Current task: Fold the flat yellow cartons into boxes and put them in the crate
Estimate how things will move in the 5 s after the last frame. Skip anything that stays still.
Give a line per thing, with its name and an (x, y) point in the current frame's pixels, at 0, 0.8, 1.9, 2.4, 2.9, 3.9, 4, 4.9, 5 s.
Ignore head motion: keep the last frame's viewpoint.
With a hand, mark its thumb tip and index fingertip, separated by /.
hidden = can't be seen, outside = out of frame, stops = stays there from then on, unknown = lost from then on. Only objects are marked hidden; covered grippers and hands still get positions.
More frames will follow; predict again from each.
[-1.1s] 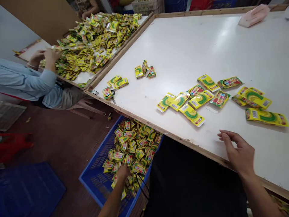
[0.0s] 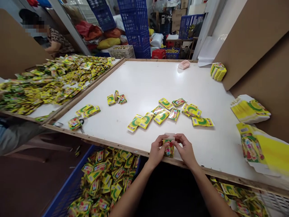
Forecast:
small yellow carton: (135, 123) (135, 123) (135, 123) (135, 123) (128, 124) (173, 147) (173, 147) (174, 148) (174, 149)
left hand: (170, 143)/(169, 137) (170, 139)/(171, 137) (168, 141)/(168, 139) (112, 140)/(111, 137) (131, 126)/(129, 123) (175, 140)/(176, 142) (175, 139)/(175, 137) (175, 141)/(175, 139) (175, 143)/(176, 141)
right hand: (173, 140)/(174, 136) (174, 141)/(172, 139) (175, 144)/(173, 141) (172, 141)/(171, 141) (173, 139)/(171, 138) (177, 140)/(174, 140) (178, 139)/(175, 137) (179, 142)/(175, 141) (179, 143)/(175, 142)

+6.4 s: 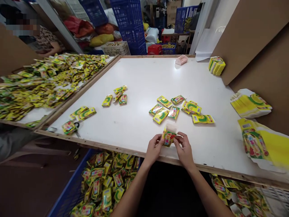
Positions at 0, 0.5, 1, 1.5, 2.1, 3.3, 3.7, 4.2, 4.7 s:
small yellow carton: (169, 137) (169, 147) (169, 149) (169, 148) (169, 149) hidden hidden hidden hidden
small yellow carton: (161, 115) (161, 115) (161, 115) (161, 115) (161, 115) (171, 144) (172, 147) (174, 149) (175, 149)
left hand: (165, 140)/(166, 137) (169, 145)/(167, 138) (169, 140)/(169, 137) (170, 138)/(169, 136) (168, 142)/(169, 138) (170, 139)/(166, 132) (174, 142)/(173, 137) (176, 140)/(175, 139) (176, 142)/(176, 140)
right hand: (175, 140)/(176, 134) (174, 143)/(171, 138) (174, 141)/(170, 139) (173, 137)/(171, 137) (173, 141)/(170, 139) (175, 139)/(177, 135) (177, 139)/(175, 140) (179, 141)/(176, 139) (180, 140)/(178, 141)

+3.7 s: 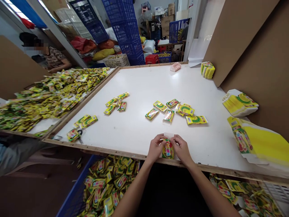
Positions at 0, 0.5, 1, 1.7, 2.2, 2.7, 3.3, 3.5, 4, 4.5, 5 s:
small yellow carton: (168, 148) (169, 149) (170, 149) (171, 149) (171, 149) (171, 150) (156, 147) (114, 160) hidden hidden hidden
small yellow carton: (168, 116) (168, 116) (168, 116) (168, 116) (168, 116) (168, 116) (168, 116) (168, 117) (164, 133) (171, 145) (170, 149)
left hand: (168, 142)/(167, 138) (170, 140)/(170, 139) (170, 141)/(170, 140) (170, 143)/(171, 141) (169, 143)/(171, 139) (170, 144)/(172, 140) (154, 143)/(154, 140) (115, 157)/(111, 152) (159, 148)/(154, 138) (171, 144)/(167, 135) (170, 142)/(169, 138)
right hand: (171, 139)/(169, 141) (172, 140)/(170, 139) (173, 139)/(172, 141) (172, 140)/(174, 143) (178, 139)/(177, 142) (176, 140)/(179, 145) (174, 133)/(173, 129) (167, 121)/(166, 116) (167, 129)/(171, 132) (175, 142)/(175, 138) (173, 141)/(170, 140)

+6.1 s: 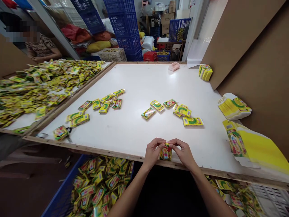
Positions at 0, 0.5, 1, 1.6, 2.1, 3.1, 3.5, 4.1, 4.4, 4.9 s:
small yellow carton: (166, 152) (166, 150) (97, 173) hidden hidden hidden hidden hidden hidden hidden
small yellow carton: (193, 122) (193, 122) (189, 122) (168, 142) (169, 150) (169, 154) (144, 151) hidden hidden hidden
small yellow carton: (183, 111) (183, 111) (183, 111) (183, 111) (183, 111) (183, 111) (183, 111) (161, 139) (165, 145) (163, 150)
left hand: (165, 144)/(166, 144) (167, 147)/(167, 141) (95, 170)/(94, 166) (169, 146)/(167, 140) (169, 146)/(168, 144) (168, 145)/(169, 144) (138, 147)/(139, 144) (155, 145)/(151, 137) (163, 147)/(160, 135) (163, 145)/(160, 141)
right hand: (169, 145)/(168, 145) (169, 146)/(167, 142) (195, 121)/(199, 124) (179, 138)/(175, 141) (174, 144)/(172, 144) (173, 146)/(171, 146) (183, 124)/(184, 122) (167, 141)/(162, 140) (171, 144)/(172, 137) (168, 141)/(164, 140)

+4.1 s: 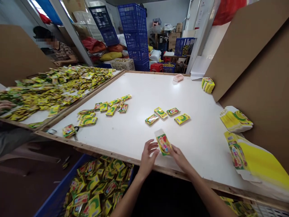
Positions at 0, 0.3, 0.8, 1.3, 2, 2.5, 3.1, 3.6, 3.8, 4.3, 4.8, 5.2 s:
small yellow carton: (163, 143) (167, 150) (165, 155) (165, 157) (165, 157) hidden hidden hidden hidden hidden hidden hidden
small yellow carton: (152, 119) (152, 119) (152, 119) (152, 119) (152, 119) (152, 119) (166, 139) (171, 155) (170, 157) (169, 158) (170, 157) (141, 151)
left hand: (157, 149)/(153, 141) (164, 152)/(163, 141) (164, 150)/(162, 147) (166, 150)/(167, 147) (167, 151)/(168, 150) (119, 144)/(119, 140) (162, 145)/(160, 132) (170, 155)/(168, 143) (169, 153)/(169, 150) (170, 151)/(170, 148) (170, 151)/(171, 149) (139, 147)/(139, 144)
right hand: (169, 147)/(163, 146) (172, 151)/(174, 144) (170, 147)/(166, 146) (169, 150)/(166, 148) (169, 152)/(167, 151) (170, 150)/(168, 150) (175, 146)/(177, 141) (175, 149)/(176, 146) (173, 150)/(171, 151) (173, 151)/(170, 149) (174, 150)/(172, 151) (180, 129)/(181, 126)

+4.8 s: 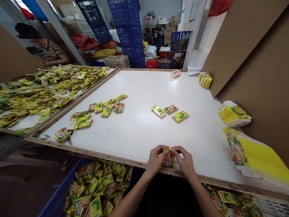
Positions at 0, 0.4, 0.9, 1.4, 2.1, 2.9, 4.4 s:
small yellow carton: (168, 158) (139, 154) hidden hidden hidden hidden hidden
small yellow carton: (180, 116) (180, 116) (171, 120) (172, 138) (173, 146) (171, 159) hidden
left hand: (169, 151)/(170, 149) (136, 149)/(137, 146) (129, 156)/(128, 150) (169, 151)/(170, 142) (173, 148)/(172, 140) (170, 149)/(172, 148) (111, 162)/(110, 158)
right hand: (173, 150)/(171, 150) (179, 127)/(180, 124) (176, 117)/(179, 122) (168, 143)/(168, 149) (178, 142)/(178, 138) (174, 148)/(171, 149) (173, 111)/(174, 113)

